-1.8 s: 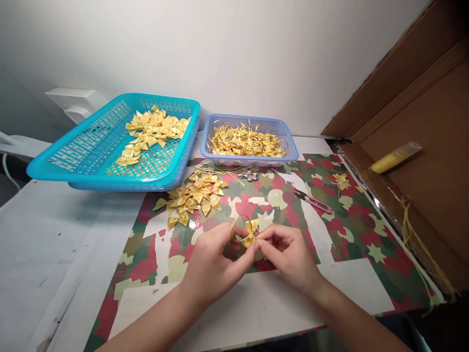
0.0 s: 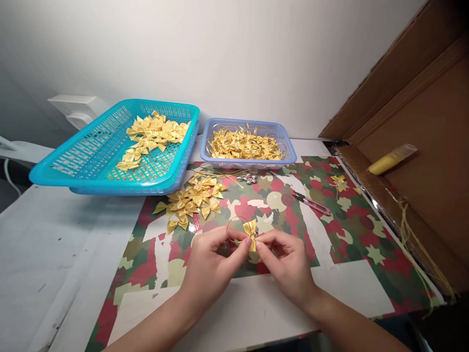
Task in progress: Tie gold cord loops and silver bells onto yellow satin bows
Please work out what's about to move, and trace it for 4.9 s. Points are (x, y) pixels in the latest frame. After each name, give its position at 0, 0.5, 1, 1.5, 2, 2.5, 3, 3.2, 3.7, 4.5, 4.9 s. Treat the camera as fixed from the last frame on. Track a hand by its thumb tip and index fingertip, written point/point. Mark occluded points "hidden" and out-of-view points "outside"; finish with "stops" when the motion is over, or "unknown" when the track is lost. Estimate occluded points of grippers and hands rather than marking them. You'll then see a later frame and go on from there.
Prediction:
left hand: (249, 239)/(249, 248) (247, 244)/(249, 249) (246, 245)/(248, 251) (245, 244)/(247, 251) (246, 245)/(247, 251) (247, 245)/(248, 249) (245, 244)/(247, 251) (246, 245)/(248, 251) (246, 246)/(248, 254) (249, 241)/(250, 240) (252, 238)/(251, 239)

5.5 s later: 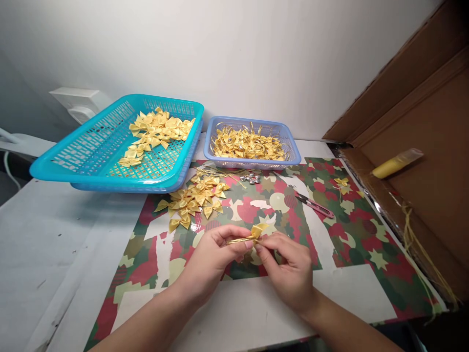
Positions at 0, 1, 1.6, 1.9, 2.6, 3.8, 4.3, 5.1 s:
yellow satin bow with gold loop and bell: (256, 236) (249, 245) (247, 241) (246, 242) (242, 238) (245, 246) (257, 249) (257, 249)
left hand: (256, 242)/(250, 239) (241, 245)/(243, 245) (240, 243)/(237, 244) (238, 243)/(233, 244) (239, 240)/(226, 233) (237, 254)/(244, 236) (254, 197)/(241, 231) (246, 207)/(249, 219)
right hand: (260, 245)/(254, 253) (259, 243)/(252, 241) (253, 242)/(248, 241) (259, 232)/(256, 240) (306, 146)/(309, 152) (281, 167)/(280, 176) (278, 187)/(275, 198) (246, 202)/(238, 200)

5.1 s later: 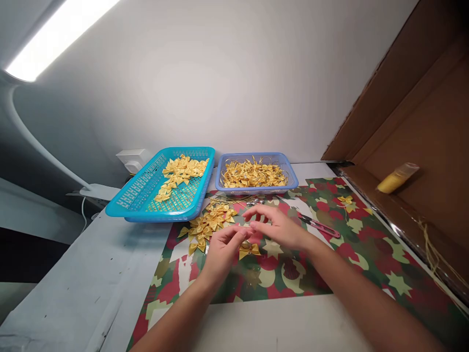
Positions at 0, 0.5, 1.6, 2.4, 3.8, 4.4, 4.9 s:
yellow satin bow with gold loop and bell: (249, 250) (249, 250) (249, 250) (251, 229) (263, 234) stops
left hand: (249, 229)/(253, 240) (240, 230)/(248, 239) (240, 230)/(245, 244) (253, 253)/(253, 231) (261, 231)/(265, 236) (273, 223)/(268, 216) (268, 222)/(263, 221)
right hand: (249, 225)/(243, 223) (244, 229)/(242, 230) (249, 218)/(250, 221) (255, 211)/(257, 215) (268, 217)/(268, 219) (268, 213)/(268, 215) (272, 208)/(272, 210)

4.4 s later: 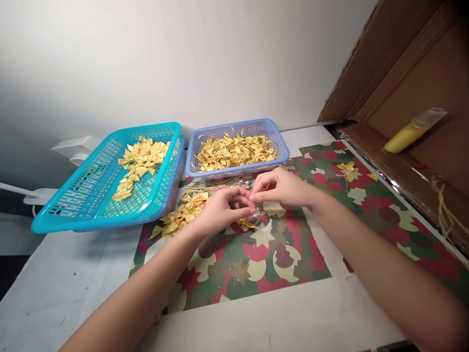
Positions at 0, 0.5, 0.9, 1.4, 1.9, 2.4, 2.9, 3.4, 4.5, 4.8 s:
left hand: (258, 211)/(252, 202) (253, 209)/(248, 208) (253, 205)/(250, 204) (256, 208)/(253, 202) (257, 210)/(250, 203) (255, 216)/(251, 214) (254, 217)/(252, 213) (254, 219)/(243, 218) (252, 219)/(248, 226) (252, 218)/(246, 228)
right hand: (250, 201)/(251, 202) (256, 192)/(257, 194) (255, 192)/(256, 195) (252, 194)/(254, 196) (252, 190)/(255, 193) (259, 182)/(264, 186) (278, 189)/(280, 184) (253, 211)/(253, 217) (253, 208)/(256, 215) (255, 205)/(258, 212)

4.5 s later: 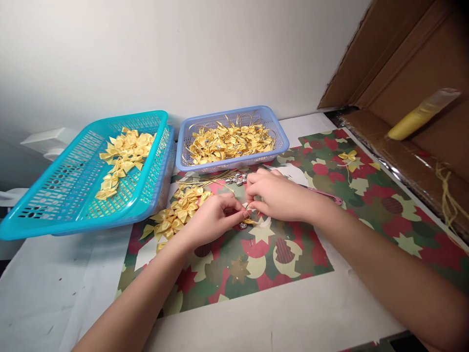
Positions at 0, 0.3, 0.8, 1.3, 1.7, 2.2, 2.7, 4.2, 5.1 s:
yellow satin bow with gold loop and bell: (248, 221) (249, 222) (248, 222) (248, 224) (247, 225) (247, 226) (245, 228) (243, 226) (248, 231)
left hand: (250, 214)/(246, 222) (250, 213)/(243, 224) (246, 217)/(245, 225) (243, 222)/(245, 226) (244, 220)/(245, 227) (246, 221)/(245, 228) (243, 220)/(246, 230) (242, 212)/(238, 214) (237, 228)/(238, 229)
right hand: (251, 203)/(254, 210) (253, 200)/(257, 207) (253, 197)/(256, 203) (252, 195)/(254, 202) (252, 195)/(254, 201) (252, 194)/(255, 200) (253, 192)/(255, 198) (243, 196)/(245, 194) (245, 231)/(243, 231)

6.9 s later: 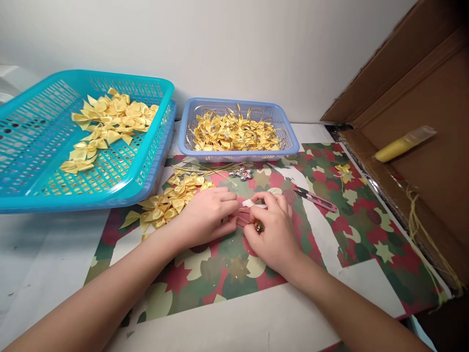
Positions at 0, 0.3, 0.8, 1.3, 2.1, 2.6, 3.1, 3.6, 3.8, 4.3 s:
yellow satin bow with gold loop and bell: (258, 225) (258, 225) (258, 227) (257, 227) (251, 233) (251, 233) (251, 233) (251, 233) (251, 233) (259, 244)
pink thread snips: (315, 199) (315, 199) (315, 199) (315, 199) (313, 198) (273, 221) (260, 224) (271, 207) (289, 189) (299, 197)
left hand: (235, 213)/(231, 222) (238, 218)/(237, 228) (246, 219)/(229, 231) (247, 218)/(229, 232) (246, 212)/(238, 221) (245, 211)/(237, 220) (246, 212)/(238, 220) (239, 203)/(232, 213) (230, 191)/(229, 183) (222, 224)/(219, 232)
right hand: (252, 221)/(254, 232) (253, 222)/(250, 227) (252, 223)/(249, 229) (255, 230)/(251, 228) (315, 201)/(316, 201) (274, 224)/(282, 230) (260, 225)/(275, 228) (273, 209)/(284, 212) (288, 194)/(296, 194) (248, 218)/(259, 232)

